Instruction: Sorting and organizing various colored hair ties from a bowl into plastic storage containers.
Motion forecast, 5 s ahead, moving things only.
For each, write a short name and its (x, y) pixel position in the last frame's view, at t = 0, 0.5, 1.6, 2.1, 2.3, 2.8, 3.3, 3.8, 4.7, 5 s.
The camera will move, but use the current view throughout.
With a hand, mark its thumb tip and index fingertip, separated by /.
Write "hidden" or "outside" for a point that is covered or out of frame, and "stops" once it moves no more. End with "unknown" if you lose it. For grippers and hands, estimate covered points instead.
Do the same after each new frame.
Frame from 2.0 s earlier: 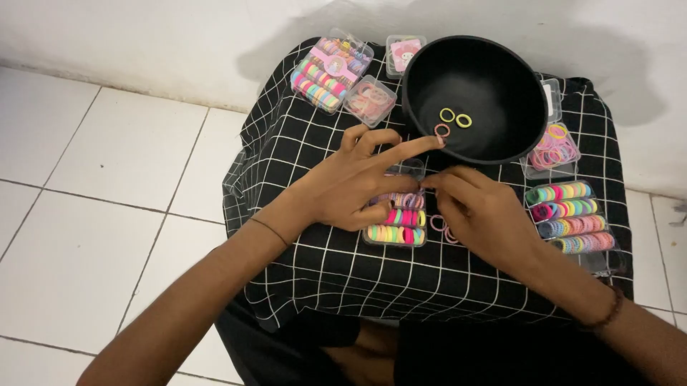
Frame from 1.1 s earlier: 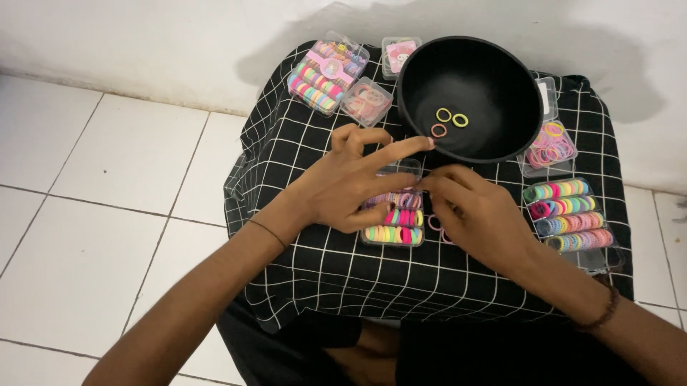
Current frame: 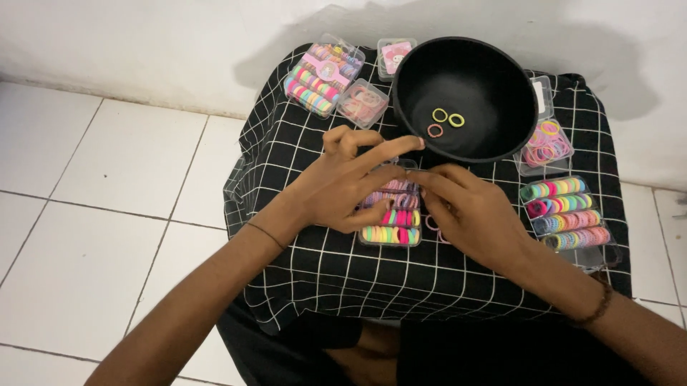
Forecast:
clear plastic box with rows of neon and pastel hair ties: (391, 206) (391, 206) (391, 205) (398, 204) (402, 204) (392, 204) (373, 200) (379, 189) (379, 197) (379, 199)
pink hair tie: hidden hidden hidden hidden hidden (444, 256) (443, 276) stops
light pink hair tie: hidden hidden (424, 184) (443, 203) hidden hidden hidden hidden hidden hidden
small bunch of pastel hair ties: hidden hidden hidden hidden hidden (422, 177) (372, 209) (439, 206) (451, 193) (455, 188)
left hand: (390, 199)/(398, 179) (385, 195)/(397, 181) (387, 199)/(400, 182) (420, 187)/(393, 191) (415, 183)/(400, 186) (415, 173)/(408, 169) (371, 209)/(377, 209) (436, 212)/(439, 199) (455, 189)/(449, 186) (384, 179)/(405, 184)
right hand: (426, 192)/(412, 178) (427, 187)/(416, 185) (430, 192)/(433, 191) (450, 203)/(446, 194) (439, 214)/(438, 205) (427, 230)/(419, 208) (422, 203)/(402, 181) (438, 207)/(419, 201) (457, 197)/(451, 180) (466, 191)/(460, 179)

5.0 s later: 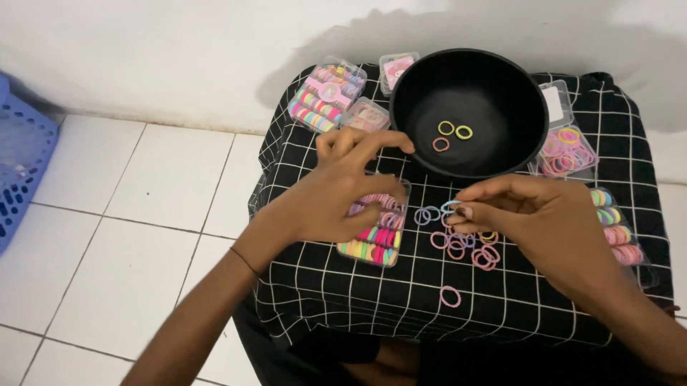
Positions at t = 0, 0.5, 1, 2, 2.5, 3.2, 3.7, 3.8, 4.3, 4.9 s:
small bunch of pastel hair ties: (452, 208) (452, 204) (448, 213) (407, 196) hidden hidden hidden hidden hidden hidden
left hand: (376, 202)/(399, 206) (370, 219)/(402, 220) (368, 210)/(399, 210) (367, 209)/(394, 212) (364, 210)/(398, 213) (353, 204)/(387, 201) (358, 201)/(386, 192) (360, 200)/(386, 192) (373, 235)/(384, 212) (381, 235)/(396, 211)
right hand: (462, 211)/(458, 199) (465, 206)/(458, 196) (459, 214)/(452, 205) (432, 217)/(404, 204) (438, 214)/(406, 204) (447, 222)/(395, 210) (406, 214)/(394, 212) (409, 214)/(397, 214) (440, 209)/(424, 206) (420, 207)/(406, 204)

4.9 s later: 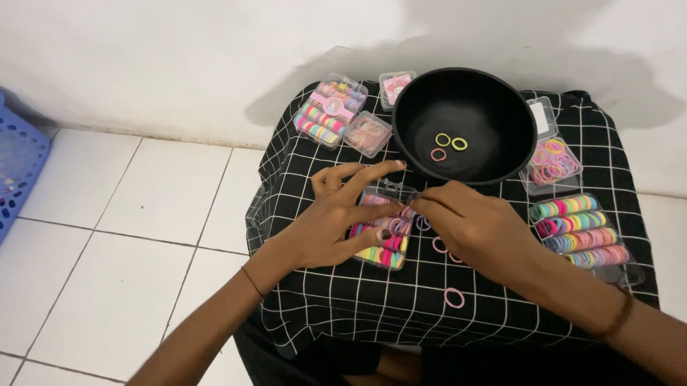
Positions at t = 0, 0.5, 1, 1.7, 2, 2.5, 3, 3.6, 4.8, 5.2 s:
clear plastic box with rows of neon and pastel hair ties: (384, 224) (381, 224) (380, 224) (366, 217) (362, 219) (364, 220) (362, 220) (366, 219) (376, 217) (377, 218)
left hand: (392, 235)/(404, 213) (389, 221)/(398, 206) (382, 216)/(391, 204) (371, 262)/(354, 182) (356, 252)/(371, 188) (358, 231)/(379, 200) (350, 232)/(378, 207) (377, 228)/(376, 236) (407, 228)/(380, 239) (399, 228)/(371, 245)
right hand: (427, 209)/(413, 206) (425, 208)/(413, 210) (419, 208)/(409, 215) (438, 228)/(402, 212) (414, 242)/(400, 233) (397, 230)/(397, 222) (399, 235)/(388, 229) (402, 238)/(389, 234) (426, 231)/(416, 230) (417, 247)/(411, 238)

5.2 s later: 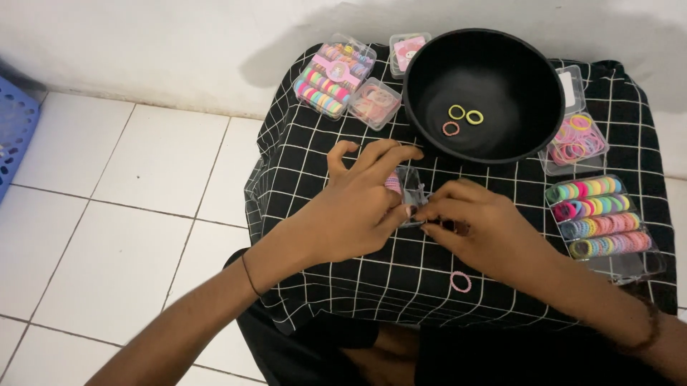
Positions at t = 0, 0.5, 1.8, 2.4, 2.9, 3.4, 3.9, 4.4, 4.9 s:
left hand: (406, 209)/(375, 226) (400, 211)/(376, 228) (425, 200)/(381, 251) (417, 200)/(407, 222) (412, 193)/(414, 202) (407, 190)/(423, 185) (413, 186)/(405, 213) (414, 185)/(404, 213) (414, 184)/(403, 206)
right hand: (424, 229)/(418, 220) (418, 230)/(423, 221) (424, 225)/(436, 237) (454, 226)/(423, 210) (465, 223)/(451, 211) (457, 282)/(455, 280) (405, 220)/(416, 221) (403, 217)/(407, 211) (404, 222)/(407, 217)

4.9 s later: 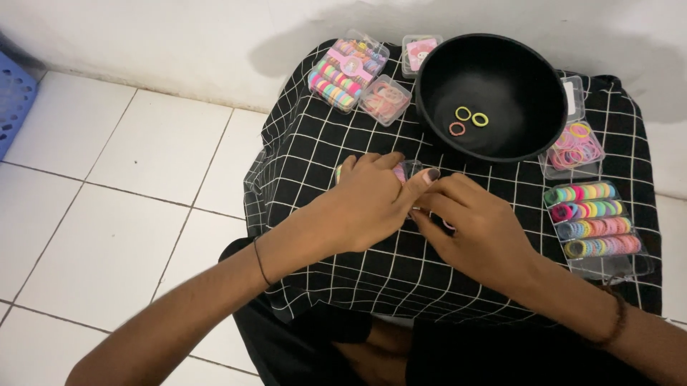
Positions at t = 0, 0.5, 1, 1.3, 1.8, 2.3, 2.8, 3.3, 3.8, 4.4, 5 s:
left hand: (426, 175)/(410, 198) (427, 175)/(406, 211) (429, 179)/(414, 197) (400, 203)/(396, 204) (402, 203)/(395, 200) (398, 186)/(393, 203) (407, 210)/(397, 211) (396, 228)/(390, 222) (396, 227)/(400, 219) (386, 222)/(400, 215) (388, 212)/(399, 205)
right hand: (413, 212)/(416, 207) (436, 211)/(415, 212) (422, 216)/(408, 214) (440, 212)/(419, 207) (446, 209)/(429, 206) (446, 210)/(430, 207) (432, 221)/(427, 210) (428, 219)/(426, 213) (429, 215)/(428, 214) (456, 203)/(451, 195) (449, 208)/(451, 198)

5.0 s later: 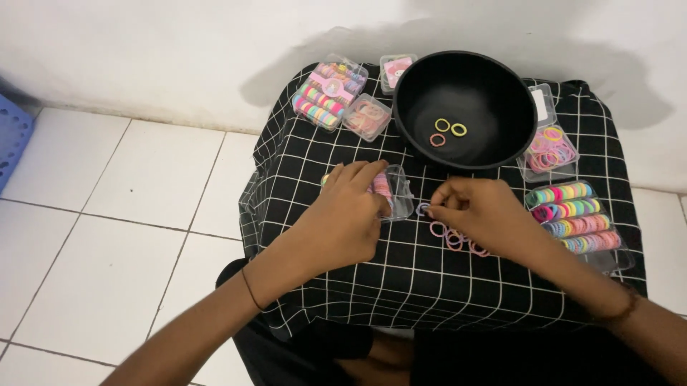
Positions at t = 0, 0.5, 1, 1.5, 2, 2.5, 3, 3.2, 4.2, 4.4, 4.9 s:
lavender-blue hair tie: (423, 209) (417, 214) (388, 215) (387, 218) (385, 217) hidden hidden hidden hidden hidden hidden
left hand: (374, 223)/(385, 217) (372, 225)/(382, 215) (372, 225)/(381, 208) (372, 225)/(381, 204) (373, 222)/(384, 207) (377, 233)/(383, 213) (379, 237)/(385, 205) (383, 240)/(383, 201) (389, 244)/(385, 210) (388, 247)/(389, 211) (378, 234)/(378, 217)
right hand: (434, 216)/(435, 207) (428, 209)/(427, 204) (397, 212)/(404, 214) (401, 215)/(399, 212) (404, 219)/(401, 212) (407, 217)/(404, 212) (411, 215)/(403, 205) (413, 213)/(405, 204) stops

